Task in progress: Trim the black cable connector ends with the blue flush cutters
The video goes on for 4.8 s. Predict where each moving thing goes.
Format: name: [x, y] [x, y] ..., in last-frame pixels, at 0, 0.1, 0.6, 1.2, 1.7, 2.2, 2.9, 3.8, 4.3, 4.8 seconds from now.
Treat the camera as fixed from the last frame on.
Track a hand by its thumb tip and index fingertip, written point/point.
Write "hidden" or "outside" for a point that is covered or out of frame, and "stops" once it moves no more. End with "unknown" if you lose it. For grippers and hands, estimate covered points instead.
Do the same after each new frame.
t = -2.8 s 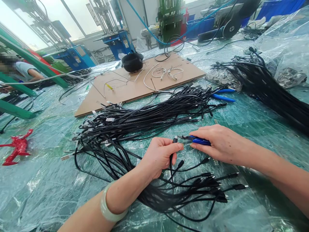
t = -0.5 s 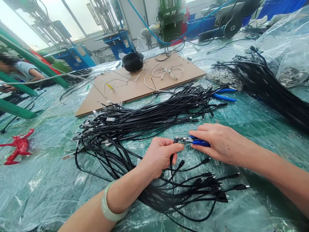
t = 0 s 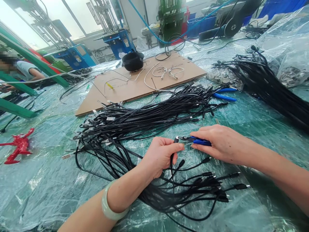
left hand: [185, 144]/[185, 152] [185, 144]/[185, 152] [185, 145]/[185, 154] [185, 145]/[185, 153] [185, 145]/[183, 153] [184, 145]/[181, 155] [184, 145]/[180, 156] [184, 145]/[180, 156] [185, 145]/[179, 158] [187, 141]/[185, 151]
right hand: [193, 144]/[190, 140] [193, 145]/[190, 140] [193, 145]/[190, 139] [193, 145]/[190, 140] [193, 145]/[190, 139] [192, 145]/[189, 139] [193, 146]/[190, 139] [192, 145]/[190, 139] [193, 145]/[190, 140] [192, 138]/[187, 134]

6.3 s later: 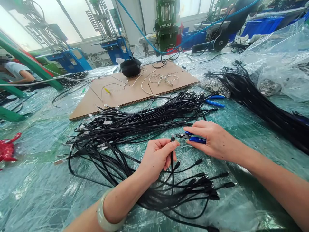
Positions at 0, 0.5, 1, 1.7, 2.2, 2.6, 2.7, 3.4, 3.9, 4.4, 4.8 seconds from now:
black cable with connector: [172, 161] [172, 161] [172, 161] [176, 166] [176, 164] [174, 161] stops
left hand: [180, 141]/[179, 153] [179, 142]/[180, 150] [179, 143]/[179, 151] [187, 149]/[181, 161] [187, 148]/[185, 159] [183, 146]/[181, 157] [183, 145]/[181, 156] [181, 144]/[179, 155] stops
right hand: [188, 140]/[183, 131] [190, 139]/[186, 134] [192, 140]/[186, 135] [184, 137]/[183, 139] [183, 144]/[182, 144] [192, 141]/[185, 135] [195, 140]/[188, 136] [194, 143]/[188, 140] [193, 144]/[187, 141] [193, 144]/[187, 142] [192, 145]/[186, 140]

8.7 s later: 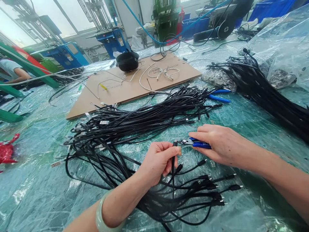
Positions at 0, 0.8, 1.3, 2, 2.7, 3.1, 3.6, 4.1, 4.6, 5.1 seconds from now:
blue-handled flush cutters: [196, 143] [195, 142] [195, 143] [194, 143] [198, 135] [196, 137] [195, 136] [196, 136] [195, 139] [193, 139]
left hand: [184, 147]/[181, 157] [183, 146]/[181, 157] [184, 147]/[181, 156] [184, 148]/[180, 158] [180, 143]/[185, 146] stops
right hand: [195, 145]/[190, 140] [194, 144]/[190, 140] [195, 145]/[189, 141] [197, 145]/[191, 140] [196, 138]/[192, 135] [196, 139]/[191, 135] [195, 138]/[191, 132] [196, 138]/[191, 133] [197, 140]/[190, 137] [197, 139]/[189, 136]

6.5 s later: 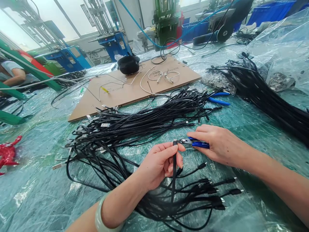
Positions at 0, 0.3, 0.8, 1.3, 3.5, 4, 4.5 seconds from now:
blue-handled flush cutters: [194, 142] [195, 142] [194, 143] [195, 142] hidden [204, 130] [193, 138]
black cable with connector: [174, 164] [175, 165] [175, 165] [175, 165] [150, 116] [170, 157] [178, 166]
left hand: [179, 146]/[185, 151] [181, 147]/[185, 152] [183, 148]/[186, 154] [183, 148]/[186, 155] [148, 130]/[157, 129] [168, 173]/[169, 182] [193, 191]/[189, 178]

